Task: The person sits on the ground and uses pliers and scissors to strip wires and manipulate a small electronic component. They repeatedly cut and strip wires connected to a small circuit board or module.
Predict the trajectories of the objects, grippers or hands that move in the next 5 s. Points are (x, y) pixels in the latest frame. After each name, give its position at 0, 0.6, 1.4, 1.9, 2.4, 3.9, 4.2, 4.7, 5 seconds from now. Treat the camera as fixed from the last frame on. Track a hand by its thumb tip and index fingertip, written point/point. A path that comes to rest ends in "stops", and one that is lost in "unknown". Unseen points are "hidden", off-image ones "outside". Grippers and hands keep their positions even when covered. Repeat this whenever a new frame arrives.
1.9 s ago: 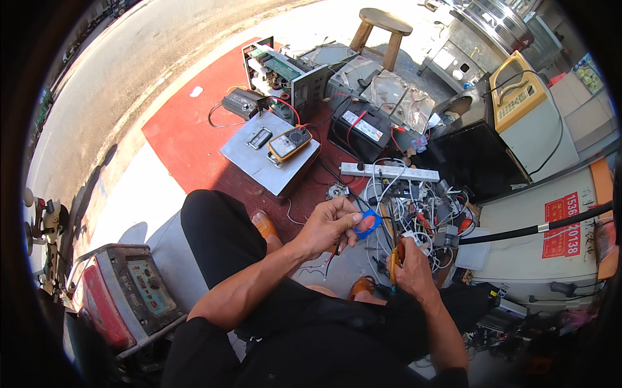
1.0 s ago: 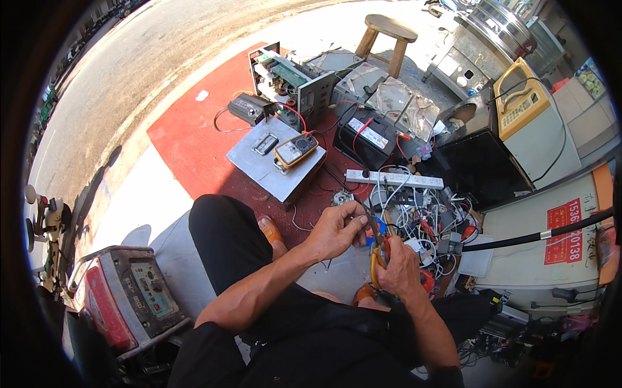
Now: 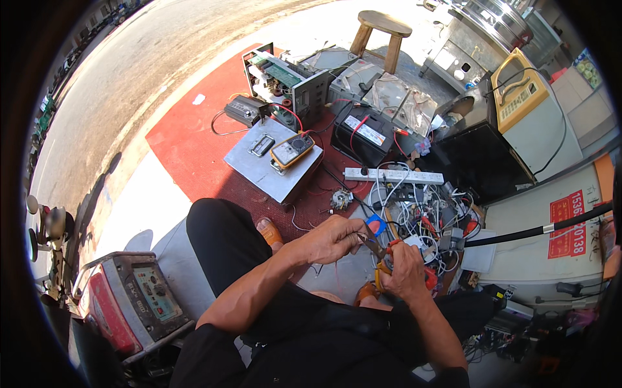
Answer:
scissors with yellow and red handles: (381, 255) (378, 261) (379, 266) (381, 269) (388, 271) (458, 261) (404, 267) (408, 230) (416, 221)
small circuit board with wires: (335, 252) (334, 255) (337, 257) (338, 259) (345, 247) (348, 243) (342, 243) (342, 242) (342, 255)
left hand: (361, 239)/(362, 242) (367, 244)/(368, 240) (370, 239)/(367, 247) (374, 232)/(372, 241) (369, 230)/(368, 230) (369, 238)/(352, 234) (356, 207)/(353, 215) (364, 218)/(362, 220) (365, 230)/(365, 230)
right hand: (382, 268)/(393, 255) (375, 276)/(386, 264) (368, 282)/(376, 273) (384, 284)/(376, 282) (379, 285)/(392, 274) (436, 254)/(438, 258) (388, 274)/(393, 265) (382, 237)/(386, 232) (396, 228)/(398, 222)

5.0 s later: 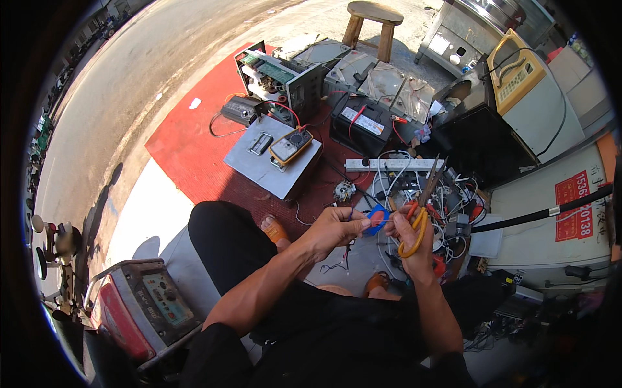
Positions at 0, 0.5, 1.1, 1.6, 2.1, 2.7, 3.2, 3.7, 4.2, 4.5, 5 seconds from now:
scissors with yellow and red handles: (419, 210) (381, 250) (381, 251) (376, 246) (384, 242) (385, 252) (385, 266) (390, 277) (437, 245) (386, 248) (380, 221)
small circuit board with wires: (346, 248) (343, 239) (341, 243) (340, 242) (345, 247) (351, 252) (351, 252) (348, 266) (346, 241) (355, 246) (358, 235)
left hand: (367, 221)/(368, 222) (363, 213)/(367, 213) (370, 222)/(370, 220) (367, 225)/(366, 228) (367, 225)/(369, 227) (374, 231)/(372, 235) (364, 244)/(358, 237) (373, 257)/(356, 250) (370, 224)/(363, 226) (357, 199)/(365, 210) (360, 203)/(370, 212)
right hand: (398, 217)/(400, 212) (366, 259)/(380, 250) (368, 258)/(383, 253) (368, 257)/(384, 248) (381, 253)/(393, 240) (378, 264)/(390, 254) (378, 284)/(383, 287) (383, 292)/(386, 289) (422, 248)/(421, 246) (362, 249)/(373, 238) (370, 235)/(385, 222)

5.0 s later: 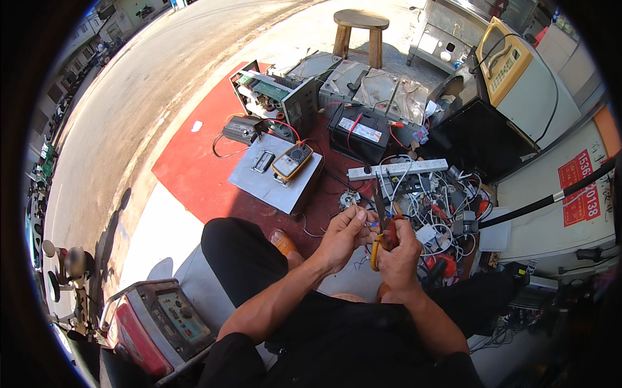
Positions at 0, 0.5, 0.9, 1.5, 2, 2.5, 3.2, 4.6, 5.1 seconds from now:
scissors with yellow and red handles: (382, 227) (419, 206) (385, 248) (386, 248) (397, 245) (397, 262) (396, 280) hidden hidden
small circuit board with wires: (362, 242) (357, 246) (353, 244) (350, 250) (343, 256) (344, 271) (361, 256) (349, 223) (363, 242)
left hand: (361, 211)/(371, 219) (372, 219)/(374, 220) (366, 214)/(369, 217) (371, 222)/(374, 221) (377, 244)/(381, 246) (375, 268)/(370, 275) (383, 263)/(369, 253) (348, 202)/(355, 197) (383, 219)/(382, 221)
right hand: (373, 241)/(387, 227) (389, 217)/(397, 213) (373, 260)/(388, 246) (376, 255)/(392, 247) (400, 249)/(407, 238) (405, 257)/(411, 250) (387, 300)/(389, 296) (366, 269)/(372, 261) (394, 214)/(387, 210)

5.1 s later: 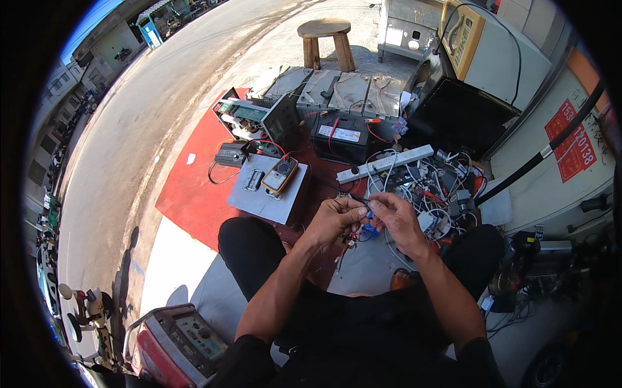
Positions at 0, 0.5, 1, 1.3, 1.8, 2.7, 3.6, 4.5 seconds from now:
small circuit board with wires: (350, 236) (346, 228) (344, 211) (342, 218) (343, 224) (336, 230) (336, 222) (356, 254)
left hand: (365, 210)/(365, 213) (350, 192)/(352, 197) (324, 179)/(331, 182) (319, 176)/(326, 178) (311, 177)/(317, 177) (300, 178)/(307, 178) (312, 180)/(318, 182) (365, 262)/(366, 251)
right hand: (374, 204)/(368, 202) (390, 187)/(388, 194) (325, 263)/(319, 240) (328, 259)/(321, 247) (367, 231)/(361, 230) (370, 259)/(365, 257) (376, 261)/(373, 257) (370, 257)/(370, 253)

